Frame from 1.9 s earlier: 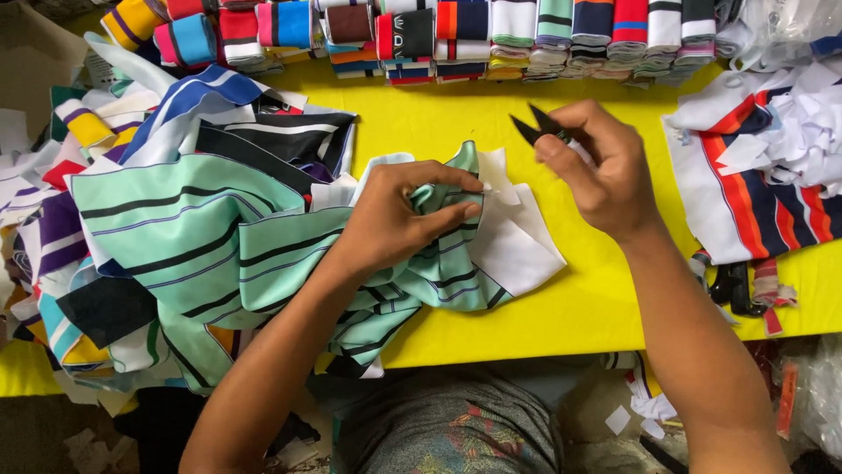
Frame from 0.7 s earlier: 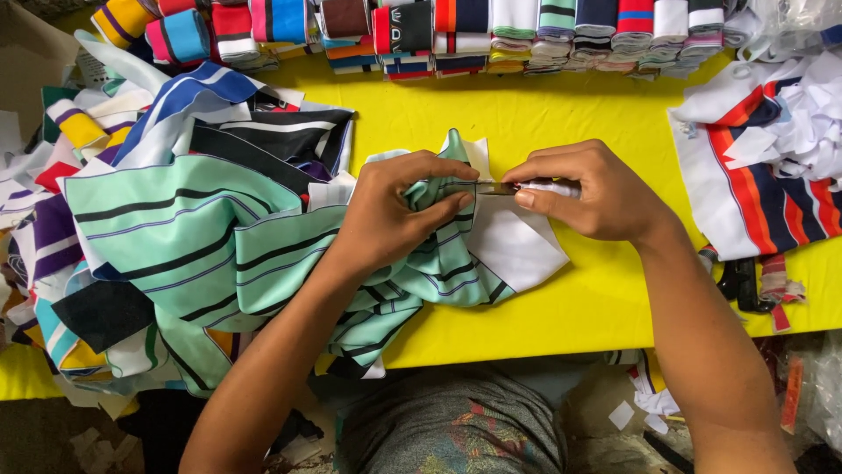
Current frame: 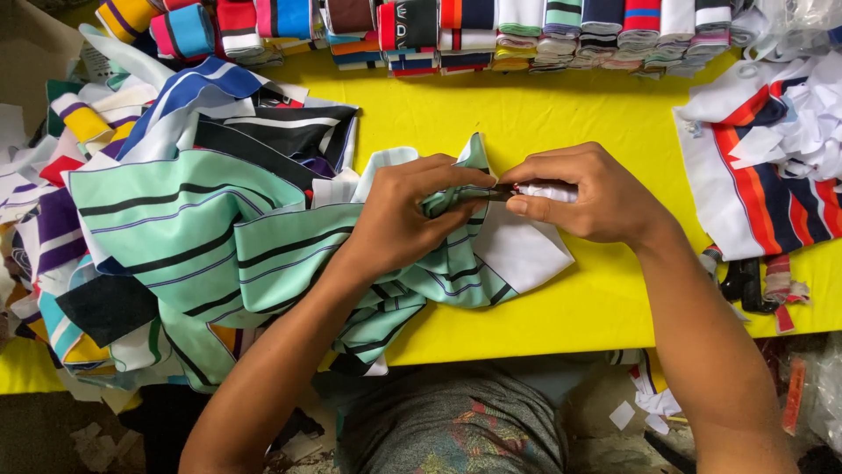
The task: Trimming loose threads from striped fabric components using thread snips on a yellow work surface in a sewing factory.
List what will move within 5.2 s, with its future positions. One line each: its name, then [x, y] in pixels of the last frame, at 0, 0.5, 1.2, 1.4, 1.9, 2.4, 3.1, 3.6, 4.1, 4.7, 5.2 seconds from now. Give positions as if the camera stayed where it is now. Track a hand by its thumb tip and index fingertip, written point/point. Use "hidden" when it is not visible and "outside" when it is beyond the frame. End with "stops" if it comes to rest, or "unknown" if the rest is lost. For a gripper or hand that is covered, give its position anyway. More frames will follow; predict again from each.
black thread snips: [516, 191] [514, 188] [515, 187] [516, 185] [515, 188] [517, 186] [514, 187] [515, 187] [513, 187] [536, 179] [530, 171]
left hand: [478, 205]/[496, 179] [481, 203]/[499, 178] [479, 199]/[498, 171] [478, 199]/[497, 171] [481, 202]/[501, 174] [480, 202]/[500, 174] [484, 204]/[504, 176] [483, 204]/[503, 176] [484, 205]/[505, 177] [480, 195]/[500, 153] [476, 199]/[485, 178]
right hand: [509, 201]/[498, 194] [509, 198]/[498, 190] [513, 192]/[503, 184] [517, 190]/[504, 184] [513, 196]/[500, 189] [515, 192]/[502, 185] [510, 193]/[498, 188] [513, 191]/[500, 187] [509, 191]/[496, 188] [535, 183]/[518, 177] [496, 201]/[497, 181]

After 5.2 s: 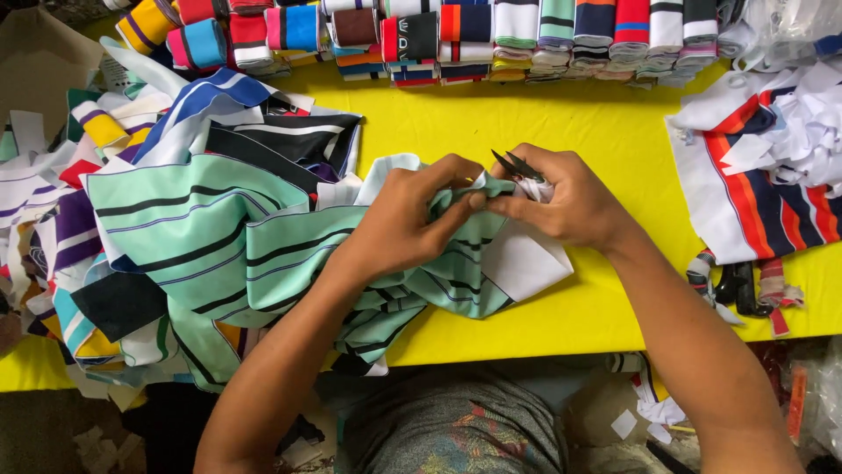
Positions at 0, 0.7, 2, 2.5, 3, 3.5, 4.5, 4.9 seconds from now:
black thread snips: [525, 174] [565, 174] [554, 145] [539, 151] [525, 193] [517, 197] [523, 193] [524, 191]
mint green striped fabric piece: [445, 267] [373, 214] [443, 267] [438, 262] stops
left hand: [473, 200]/[481, 180] [511, 225]/[513, 146] [476, 211]/[503, 209] [481, 206]/[494, 193] [476, 205]/[490, 174] [476, 201]/[489, 188] [475, 207]/[489, 184] [474, 207]/[490, 185]
right hand: [493, 202]/[493, 184] [537, 209]/[530, 202] [520, 173]/[516, 162] [542, 156]/[519, 155] [525, 201]/[505, 192] [518, 209]/[499, 196] [526, 201]/[512, 191] [529, 200]/[515, 191]

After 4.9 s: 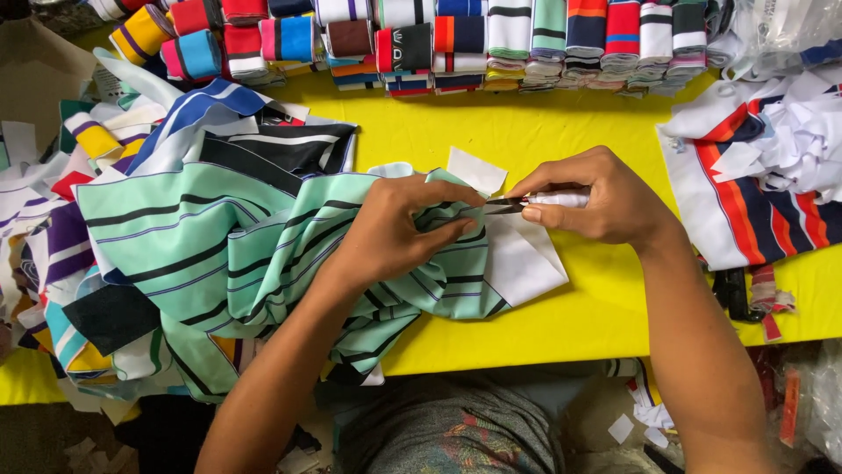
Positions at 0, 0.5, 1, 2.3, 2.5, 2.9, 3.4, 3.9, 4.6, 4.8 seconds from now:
black thread snips: [520, 203] [519, 206] [513, 213] [515, 211] [515, 209] [509, 212] [511, 211] [511, 213] [538, 188] [507, 200]
right hand: [525, 212]/[511, 202] [522, 214]/[508, 205] [517, 221]/[504, 214] [518, 217]/[504, 210] [518, 217]/[506, 210] [513, 219]/[499, 209] [514, 216]/[500, 209] [514, 217]/[500, 210] [551, 197]/[518, 186] [490, 226]/[473, 194]

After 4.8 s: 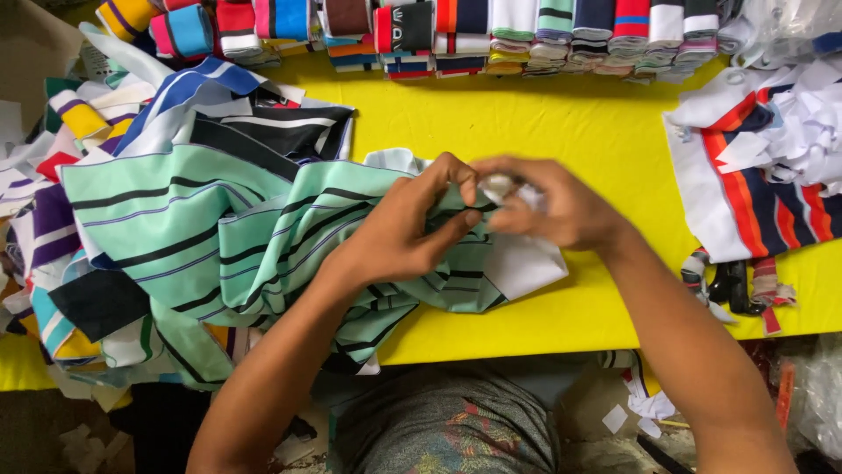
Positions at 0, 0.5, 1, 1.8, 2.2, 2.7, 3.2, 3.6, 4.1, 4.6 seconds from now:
black thread snips: [507, 188] [598, 148] [575, 151] [561, 162] [568, 148] [515, 193] [512, 189] stops
mint green striped fabric piece: [441, 271] [420, 247] [425, 248] [425, 258] stops
left hand: [478, 217]/[480, 193] [435, 179]/[428, 157] [449, 192]/[463, 110] [454, 192]/[494, 188] [456, 198]/[492, 183] [434, 189]/[469, 182] [462, 187]/[480, 169] [464, 186]/[479, 166] [471, 185]/[482, 163] [477, 187]/[487, 164]
right hand: [489, 214]/[471, 182] [550, 180]/[551, 178] [542, 178]/[539, 180] [526, 191]/[518, 190] [527, 170]/[520, 161] [498, 211]/[503, 195] [513, 198]/[494, 191] [518, 197]/[495, 189] [522, 192]/[496, 185] [513, 188]/[490, 187]

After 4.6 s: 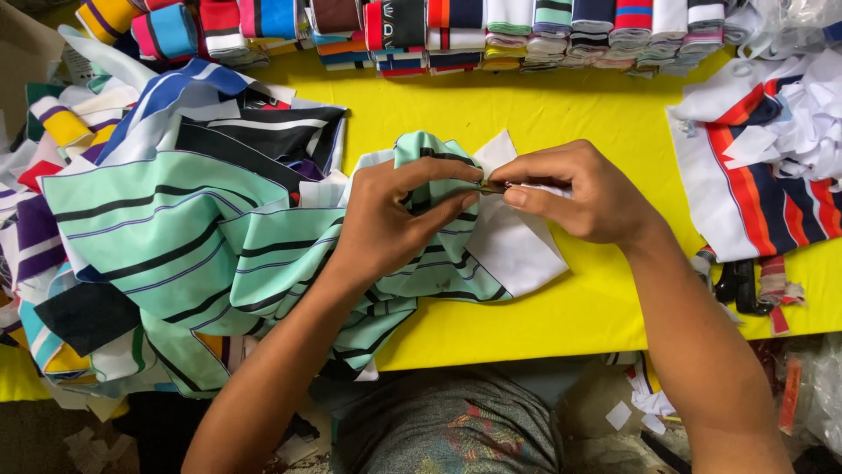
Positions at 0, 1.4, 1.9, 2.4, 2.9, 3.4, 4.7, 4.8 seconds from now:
left hand: [475, 189]/[485, 166] [474, 189]/[487, 158] [473, 187]/[487, 156] [472, 185]/[484, 145] [466, 183]/[477, 136] [456, 184]/[470, 172] [467, 194]/[483, 173] [465, 193]/[481, 169]

